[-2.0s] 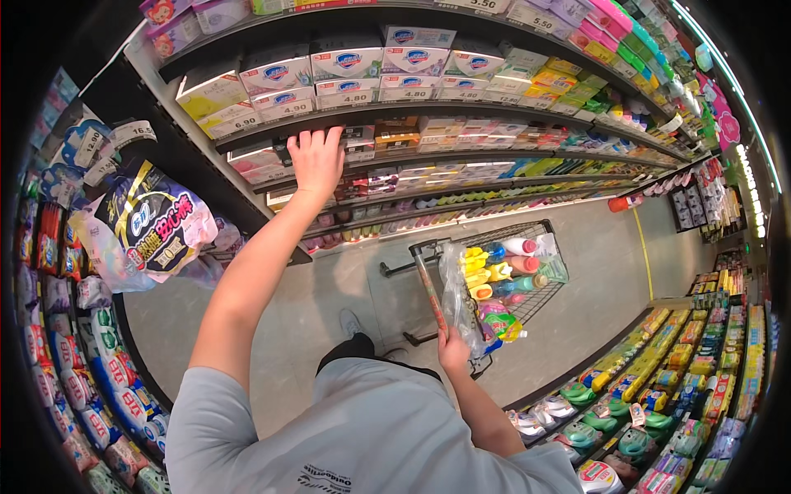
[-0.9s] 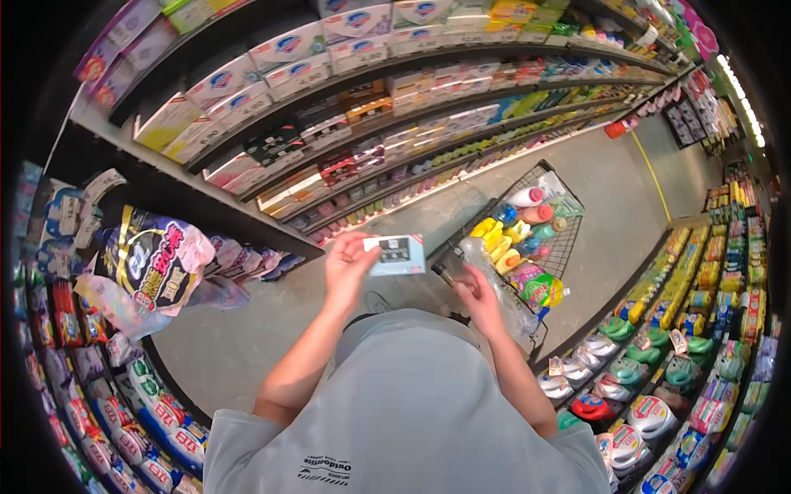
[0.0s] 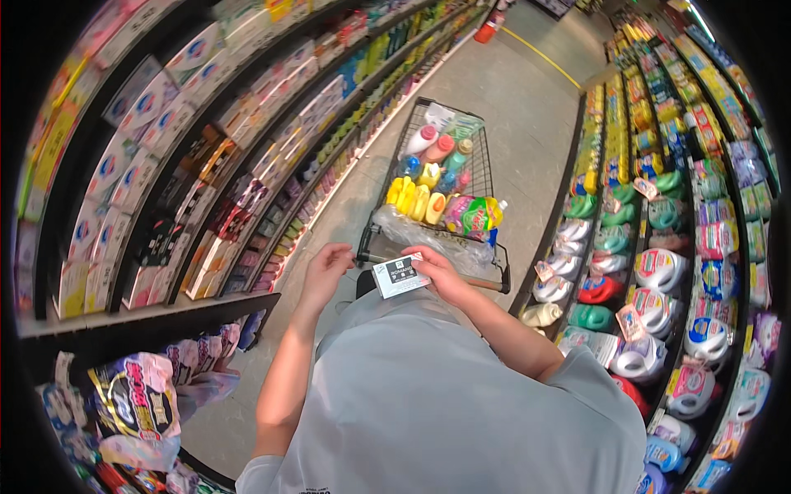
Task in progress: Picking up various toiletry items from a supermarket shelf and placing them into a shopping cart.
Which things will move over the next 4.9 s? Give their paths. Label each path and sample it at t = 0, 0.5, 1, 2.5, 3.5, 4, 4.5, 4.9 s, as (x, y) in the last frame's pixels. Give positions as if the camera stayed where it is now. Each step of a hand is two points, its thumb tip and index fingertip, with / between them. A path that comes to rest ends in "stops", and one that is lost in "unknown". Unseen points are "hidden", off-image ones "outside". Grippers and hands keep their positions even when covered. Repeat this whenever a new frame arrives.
clear plastic bag: (433, 245) (435, 241) (442, 220) (452, 175) (434, 170) (430, 160) (444, 155) (432, 182)
black and silver soap box: (399, 275) (466, 269) (496, 245) (522, 184) (402, 184) hidden hidden hidden
left hand: (347, 253)/(350, 247) (398, 235)/(395, 217) (374, 210)/(380, 210) (378, 155)/(393, 178) (386, 150)/(384, 147) (374, 149)/(373, 149) (434, 169)/(445, 158) (403, 195)/(402, 193)
right hand: (413, 262)/(403, 254) (478, 266)/(468, 268) (505, 241)/(491, 240) (532, 184)/(522, 182) (402, 176)/(402, 184) (470, 187)/(468, 183) (465, 193)/(458, 187) (470, 192)/(466, 174)

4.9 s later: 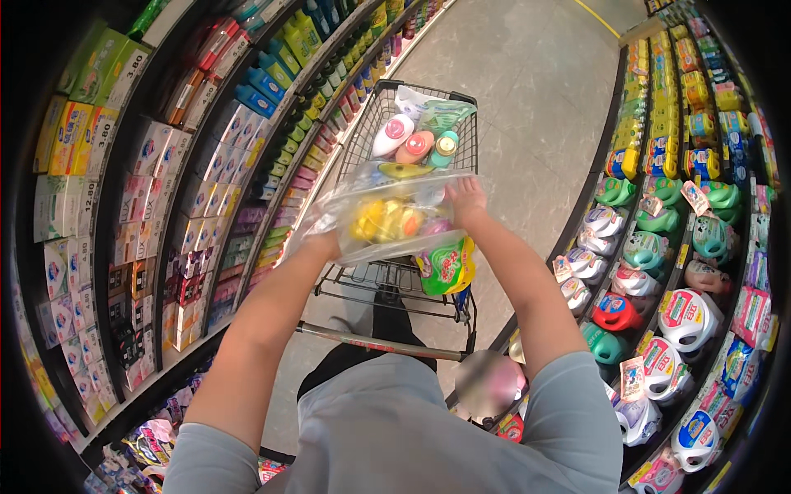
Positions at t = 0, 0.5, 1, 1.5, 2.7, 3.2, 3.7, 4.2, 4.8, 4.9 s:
clear plastic bag: (389, 216) (391, 217) (389, 197) (384, 206) (395, 225) (386, 222) stops
left hand: (351, 239)/(354, 232) (367, 236)/(376, 208) (362, 229)/(362, 206) (341, 236)/(344, 231) (354, 219)/(358, 205) (392, 214)/(401, 188) (323, 223)/(335, 205) (260, 318)/(265, 311) (148, 374)/(143, 358) (144, 373)/(141, 355)
right hand: (452, 214)/(448, 186) (444, 256)/(436, 235) (420, 232)/(417, 204) (448, 267)/(442, 252) (441, 240)/(443, 205) (436, 269)/(436, 245) (383, 313)/(377, 309) (304, 307)/(300, 302) (138, 345)/(130, 332) (141, 343)/(133, 332)

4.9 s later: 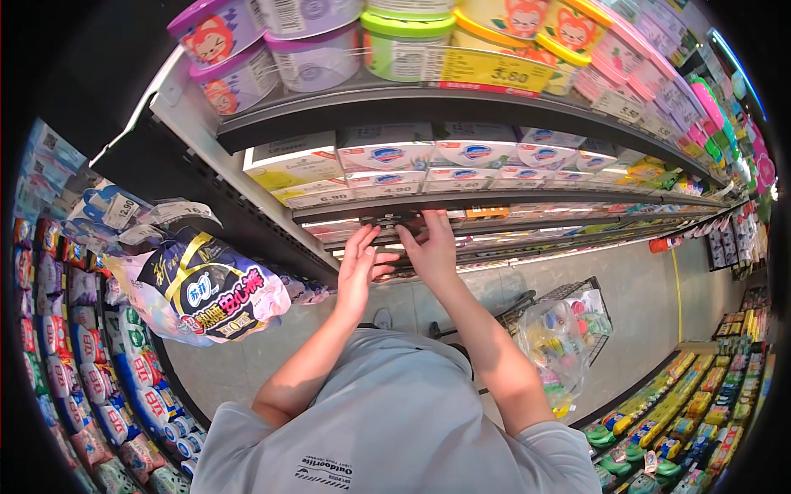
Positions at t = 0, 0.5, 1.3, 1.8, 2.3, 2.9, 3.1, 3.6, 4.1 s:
dark green soap box: (389, 219) (392, 218) (450, 305) (561, 358) (542, 334) hidden hidden hidden hidden
left hand: (368, 246)/(369, 226) (366, 242)/(378, 227) (422, 291)/(428, 282) (445, 339)/(449, 338) (419, 358)/(420, 355) (423, 360)/(423, 354) (419, 344)/(420, 335) (327, 253)/(308, 234) (327, 252)/(306, 232)
right hand: (404, 229)/(416, 214) (412, 227)/(422, 210) (459, 312)/(458, 301) (560, 364)/(562, 362) (534, 331)/(538, 335) (526, 341)/(523, 340) (557, 352)/(556, 348) (442, 280)/(439, 265) (356, 248)/(361, 219)

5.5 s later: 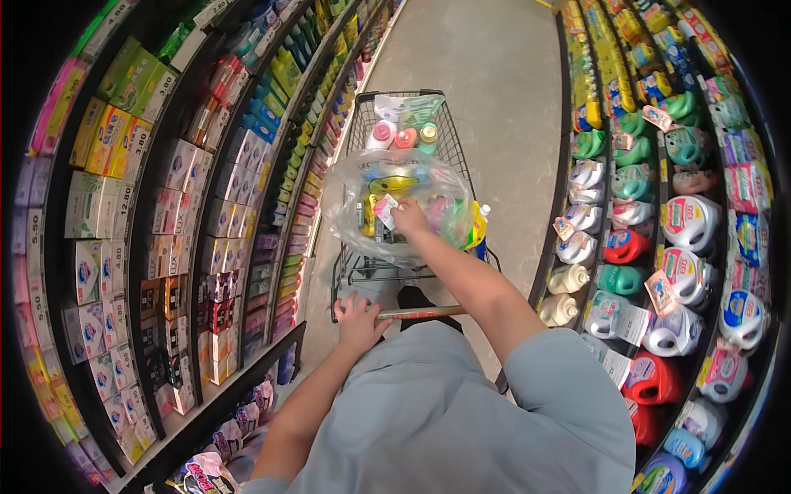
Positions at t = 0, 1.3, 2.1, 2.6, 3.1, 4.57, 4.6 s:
black wire shopping cart: (403, 200) (421, 149) (417, 104) stops
white and pink soap box: (387, 211) hidden hidden hidden hidden (384, 83) (384, 83)
cream Lux soap box: (164, 253) (164, 253) (164, 253) (160, 267) (148, 263) (411, 86) (415, 85)
left hand: (392, 321)/(379, 311) (404, 230)/(391, 220) (205, 273)/(199, 266) (166, 275)/(169, 273) (166, 283)/(171, 275) unknown
right hand: (393, 211)/(400, 202) (419, 229)/(422, 217) (421, 165)/(434, 165) (204, 241)/(177, 225) (185, 255)/(158, 242) (413, 92)/(425, 91) (411, 93)/(422, 92)

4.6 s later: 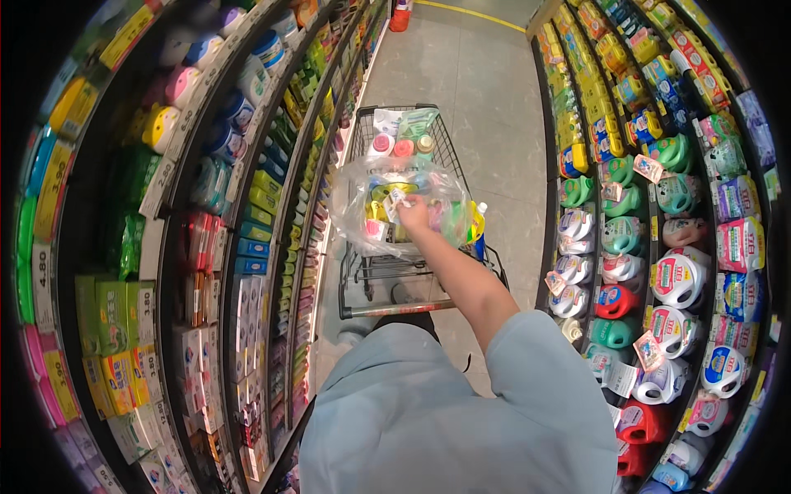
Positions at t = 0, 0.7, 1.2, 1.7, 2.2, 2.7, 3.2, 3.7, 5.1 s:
clear plastic bag: (400, 205) (393, 218) (390, 207) (376, 220) (377, 224) (385, 221) (400, 214) (391, 206) (388, 211)
right hand: (391, 205)/(402, 200) (378, 224)/(378, 228) (348, 202)/(355, 177) (335, 265)/(334, 258) (375, 226)/(374, 214) (430, 159)/(428, 163) (470, 156)/(470, 156) (423, 198)/(409, 194) (440, 220)/(425, 185)

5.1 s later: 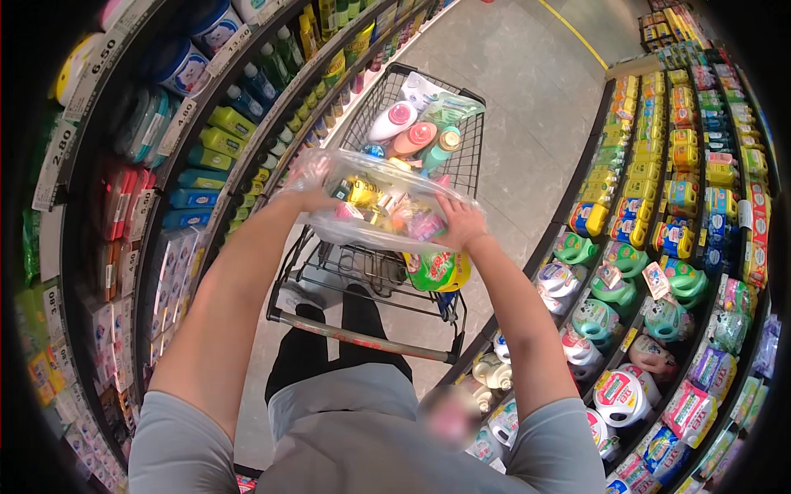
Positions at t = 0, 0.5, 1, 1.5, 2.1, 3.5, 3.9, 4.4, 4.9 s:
clear plastic bag: (381, 203) (373, 202) (373, 203) (363, 216) stops
pale pink Lux soap box: hidden hidden hidden hidden (124, 338) (210, 359) (381, 215) (405, 183) (409, 171)
left hand: (342, 206)/(334, 162) (313, 140)/(318, 140) (340, 247)/(344, 207) (340, 253)/(346, 238) (159, 368)/(150, 354) (185, 380)/(179, 363) (228, 361)/(228, 354) (244, 378)/(247, 376) (268, 407)/(270, 403)
right hand: (435, 241)/(439, 191) (400, 265)/(388, 253) (414, 215)/(411, 178) (371, 259)/(369, 238) (170, 347)/(152, 325) (195, 371)/(191, 358) (384, 233)/(392, 219) (389, 192)/(406, 188) (385, 194)/(390, 190)

